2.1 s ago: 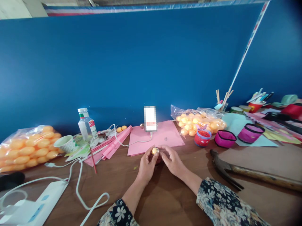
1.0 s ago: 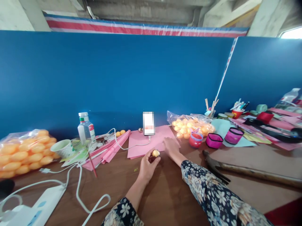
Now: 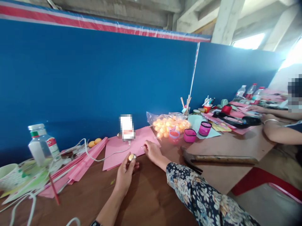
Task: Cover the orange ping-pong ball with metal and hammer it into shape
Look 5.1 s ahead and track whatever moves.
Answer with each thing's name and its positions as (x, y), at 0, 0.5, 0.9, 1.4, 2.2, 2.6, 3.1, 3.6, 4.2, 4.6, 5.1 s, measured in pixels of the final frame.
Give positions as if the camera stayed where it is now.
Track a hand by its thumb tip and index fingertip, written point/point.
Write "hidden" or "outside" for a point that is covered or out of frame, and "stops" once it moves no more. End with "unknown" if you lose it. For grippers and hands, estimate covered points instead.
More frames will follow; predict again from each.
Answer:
right hand: (145, 146)/(144, 146) (144, 148)/(143, 147) (144, 149)/(142, 149) (142, 153)/(140, 151) (137, 155)/(136, 156) (136, 157)/(135, 158) stops

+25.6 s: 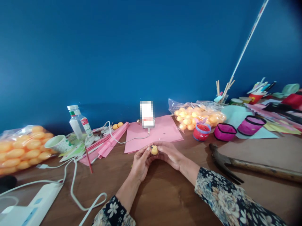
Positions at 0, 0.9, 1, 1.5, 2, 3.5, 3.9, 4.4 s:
right hand: (158, 147)/(154, 144) (157, 150)/(154, 145) (157, 150)/(154, 145) (157, 150)/(154, 145) (154, 152)/(152, 145) (157, 148)/(153, 143) stops

